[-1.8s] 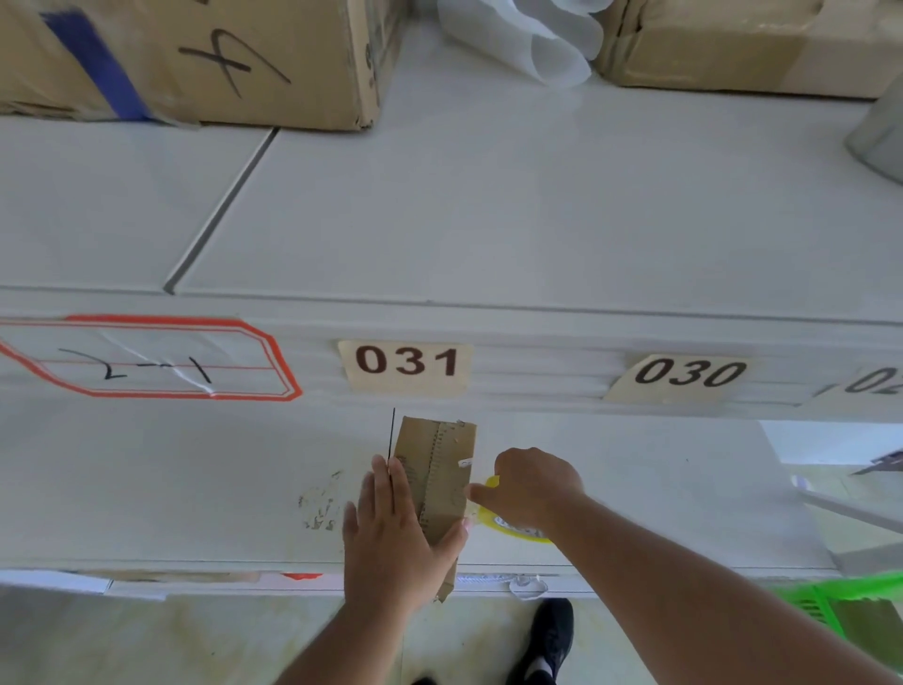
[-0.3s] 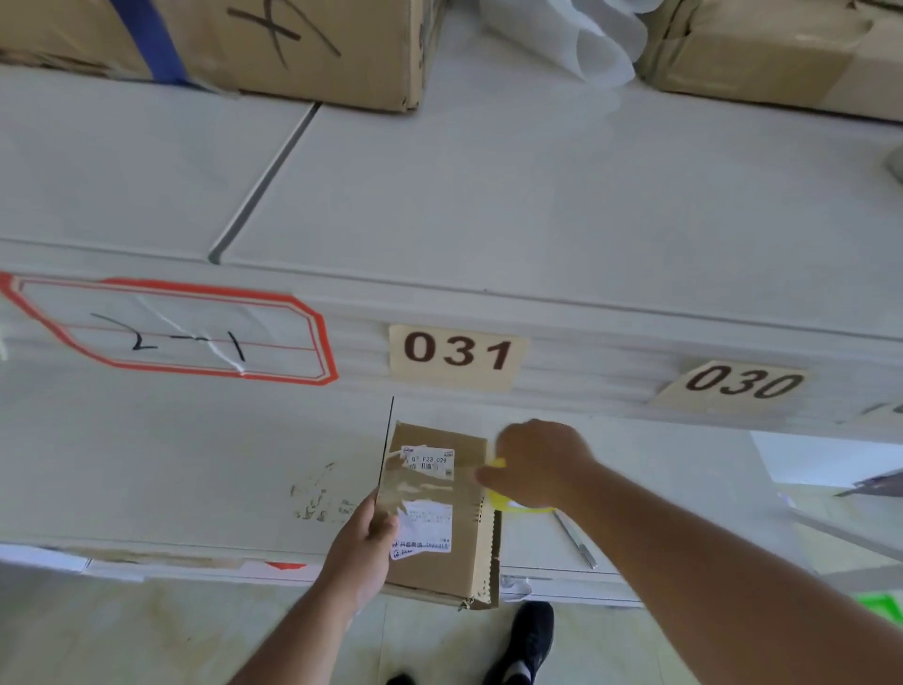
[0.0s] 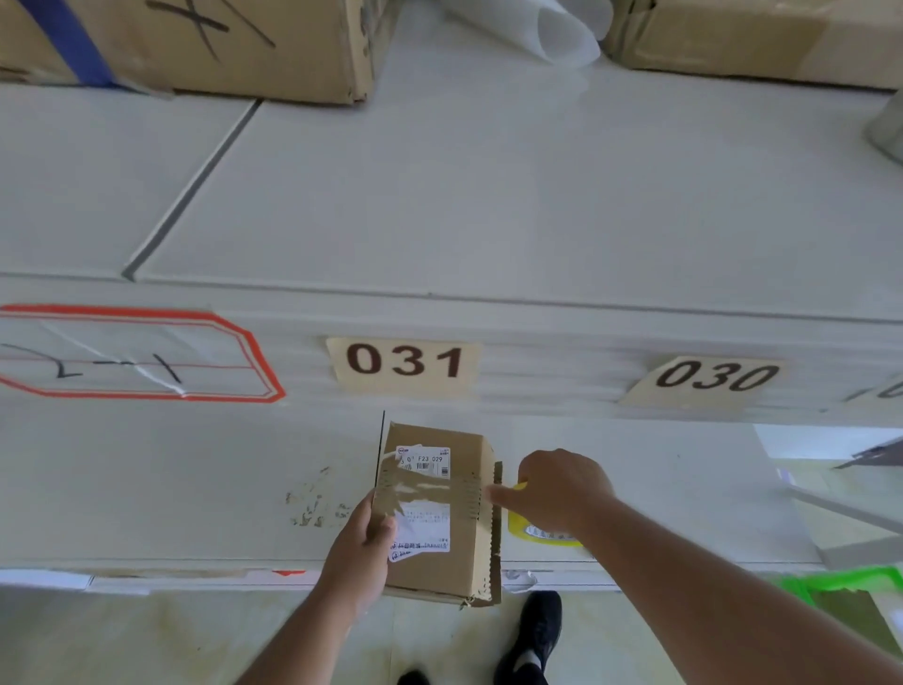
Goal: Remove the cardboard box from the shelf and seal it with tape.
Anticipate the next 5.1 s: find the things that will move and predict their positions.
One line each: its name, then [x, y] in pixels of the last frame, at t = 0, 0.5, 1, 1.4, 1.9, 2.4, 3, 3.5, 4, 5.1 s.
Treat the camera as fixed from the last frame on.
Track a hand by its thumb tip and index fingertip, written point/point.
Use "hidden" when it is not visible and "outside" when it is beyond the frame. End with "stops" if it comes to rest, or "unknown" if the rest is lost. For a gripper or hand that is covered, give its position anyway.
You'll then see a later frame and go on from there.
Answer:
small brown cardboard box: [436, 513] [443, 515] [436, 506] [422, 515] [413, 518] [414, 501] [418, 504] [437, 509] [420, 514] [432, 492]
yellow tape roll: [543, 523] [545, 532] [544, 514] [449, 481] [432, 485] [514, 488] [506, 498] [516, 508] [480, 505] [427, 496]
left hand: [390, 515]/[401, 494] [393, 512]/[385, 465] [468, 533]/[392, 473] [389, 520]/[372, 473] [441, 518]/[376, 463] [446, 518]/[363, 455] [448, 522]/[371, 459] [429, 532]/[398, 455] [389, 511]/[385, 470] [383, 448]/[371, 444]
right hand: [491, 486]/[533, 497] [483, 495]/[531, 499] [486, 479]/[517, 486] [401, 454]/[415, 432] [380, 463]/[400, 438] [458, 463]/[502, 469] [460, 471]/[497, 481] [474, 465]/[488, 468] [447, 463]/[463, 475] [433, 439]/[441, 512]

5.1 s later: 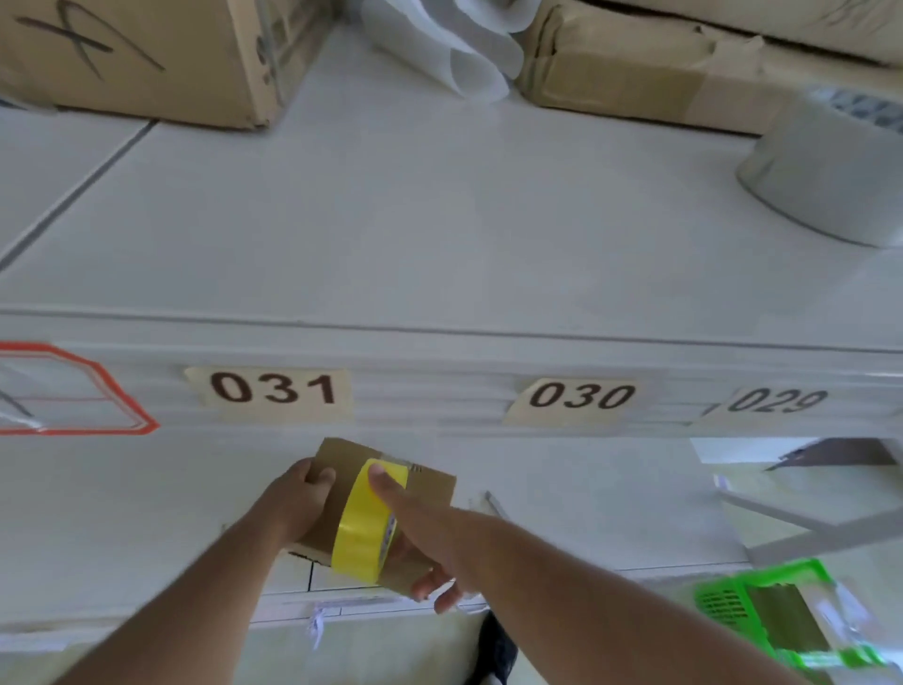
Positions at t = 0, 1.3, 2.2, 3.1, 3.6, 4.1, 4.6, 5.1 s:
small brown cardboard box: [378, 514] [448, 544] [448, 544] [448, 544] [448, 544] [448, 544] [448, 544] [422, 532]
yellow tape roll: [368, 520] [391, 523] [384, 532] [377, 539] [377, 539] [373, 541] [375, 538] [361, 556]
slim metal utility knife: [498, 508] [496, 475] [540, 503] [540, 534] [545, 536] [568, 518] [597, 551] [597, 551]
left hand: [327, 470]/[317, 466] [399, 496]/[389, 522] [436, 494]/[433, 495] [435, 499]/[430, 509] [434, 497]/[430, 509] [431, 498]/[420, 505] [429, 491]/[423, 501] [396, 489]/[406, 496]
right hand: [373, 460]/[384, 535] [463, 492]/[472, 502] [489, 522]/[488, 530] [475, 534]/[474, 548] [470, 532]/[472, 545] [528, 522]/[525, 534] [426, 482]/[423, 493] [457, 492]/[447, 482]

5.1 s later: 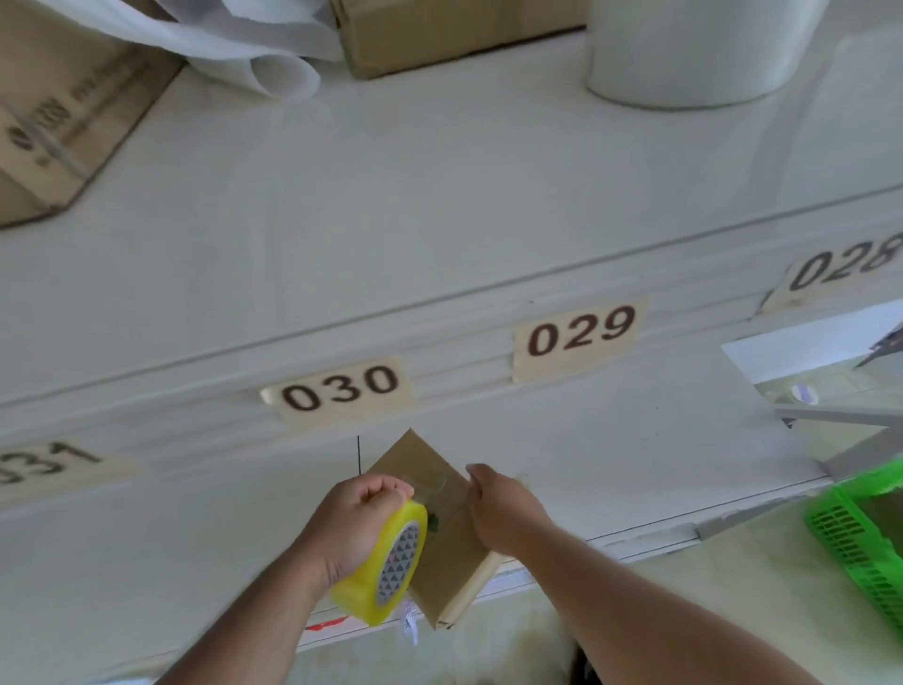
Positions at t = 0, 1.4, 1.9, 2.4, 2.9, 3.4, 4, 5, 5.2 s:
small brown cardboard box: [435, 525] [470, 474] stops
yellow tape roll: [382, 561] [511, 596] outside outside outside outside [627, 683] outside outside
left hand: [404, 489]/[415, 494] [480, 542]/[459, 496] [551, 571]/[540, 543] [565, 620]/[549, 599] [567, 561]/[553, 504] [590, 578]/[568, 528] [563, 575]/[545, 509] [572, 554]/[549, 496] [568, 558]/[546, 490]
right hand: [477, 476]/[470, 468] [503, 545]/[501, 497] [576, 608]/[559, 579] [591, 582]/[584, 605] [590, 578]/[571, 601] [590, 586]/[575, 605] [587, 584]/[570, 599] [585, 593]/[566, 611] [582, 594]/[559, 608]

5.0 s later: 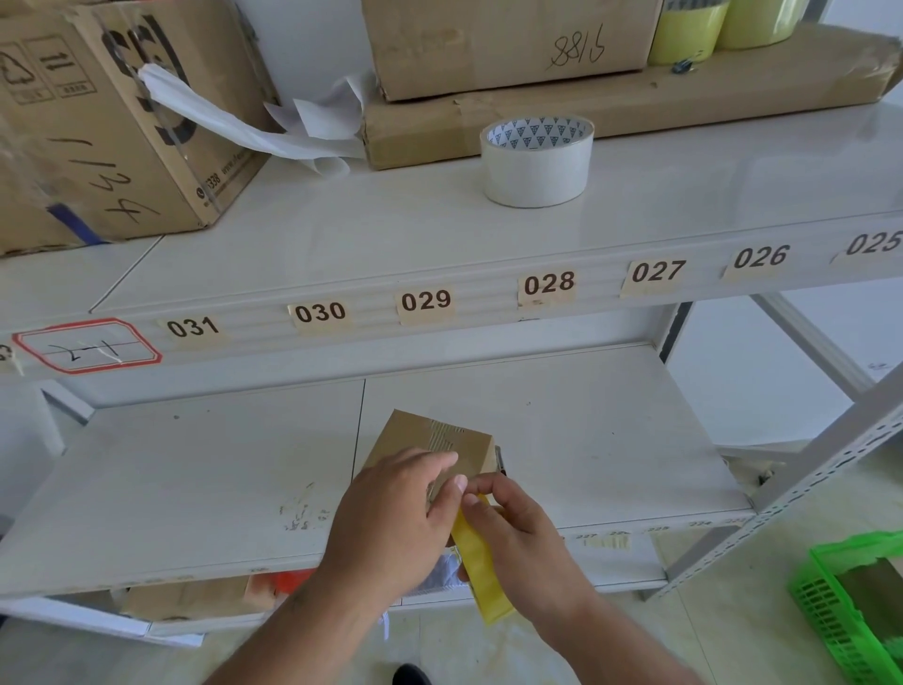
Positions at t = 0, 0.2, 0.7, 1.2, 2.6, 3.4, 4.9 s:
small brown cardboard box: [435, 449] [435, 449] [435, 449] [435, 449] [435, 449] [435, 449] [404, 472]
yellow tape roll: [483, 561] [481, 562] [480, 563] [479, 569] [453, 552] [291, 508] [290, 503]
left hand: [460, 466]/[459, 438] [457, 469]/[458, 433] [457, 475]/[458, 466] [455, 480]/[459, 482] [394, 469]/[392, 496] [323, 513]/[318, 537] [384, 511]/[396, 524]
right hand: [467, 496]/[452, 504] [465, 496]/[449, 503] [464, 498]/[449, 505] [464, 504]/[448, 510] [457, 551]/[456, 485] [461, 509]/[469, 507] [398, 525]/[413, 505]

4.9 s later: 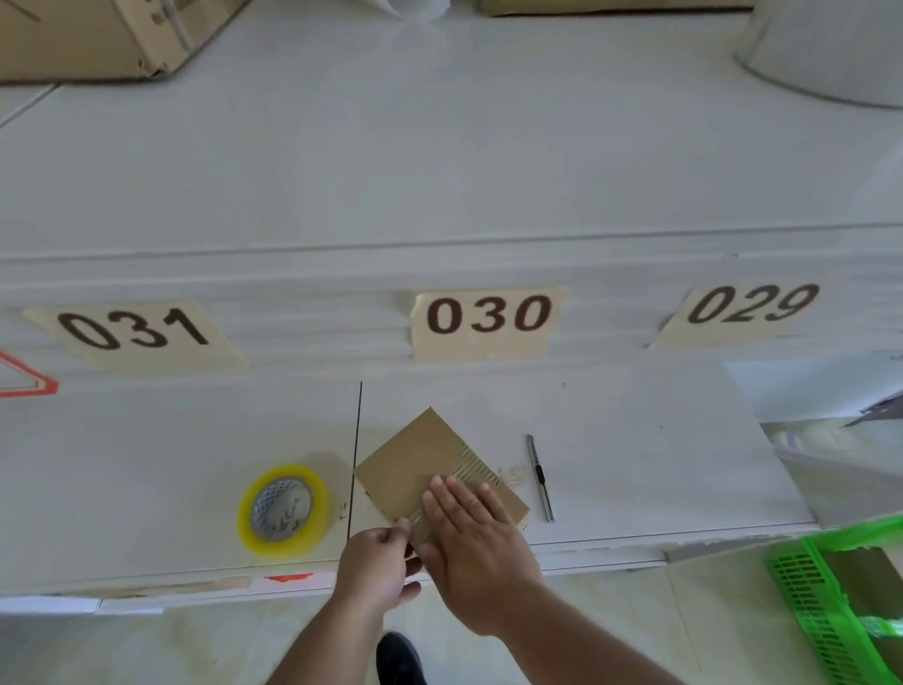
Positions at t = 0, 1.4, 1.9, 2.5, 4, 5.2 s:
small brown cardboard box: [437, 480] [427, 473] [437, 492] [447, 476] [452, 491] [458, 479]
left hand: [405, 521]/[420, 538] [416, 490]/[434, 502] [415, 495]/[435, 510] [419, 503]/[436, 502] [418, 478]/[375, 425] [282, 511]/[286, 515]
right hand: [426, 544]/[438, 511] [437, 517]/[451, 479] [469, 456]/[477, 455] [450, 533]/[448, 505] [514, 538]/[523, 513] [522, 483]/[511, 456]

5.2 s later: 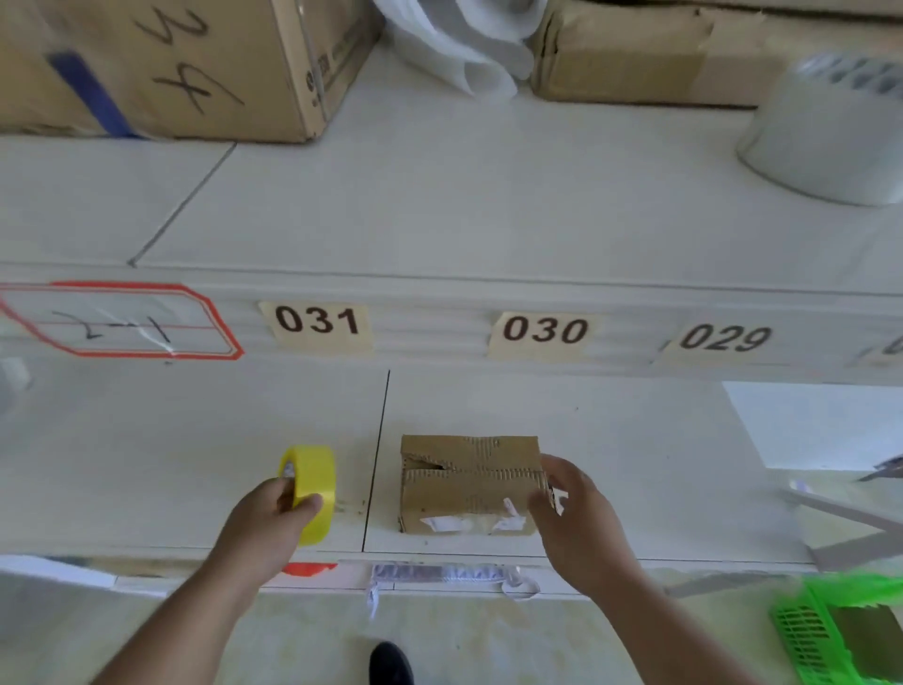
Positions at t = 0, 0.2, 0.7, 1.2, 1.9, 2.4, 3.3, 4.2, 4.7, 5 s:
yellow tape roll: [309, 493] [374, 510] [556, 636] [544, 627] [481, 566] [488, 554] [507, 514] [616, 474] [605, 486] [602, 488]
left hand: [315, 495]/[319, 498] [386, 509]/[382, 487] [508, 595]/[513, 545] [543, 591]/[499, 481] [440, 520]/[432, 528] [427, 505]/[429, 527] [405, 493]/[419, 502] [372, 454]/[375, 467] [374, 469]/[380, 474] [396, 471]/[402, 476]
right hand: [534, 489]/[526, 465] [439, 554]/[433, 555] [551, 651]/[579, 643] [550, 621]/[561, 612] [495, 562]/[513, 557] [508, 540]/[512, 544] [492, 523]/[534, 504] [548, 443]/[614, 458] [540, 458]/[595, 465] [540, 457]/[588, 465]

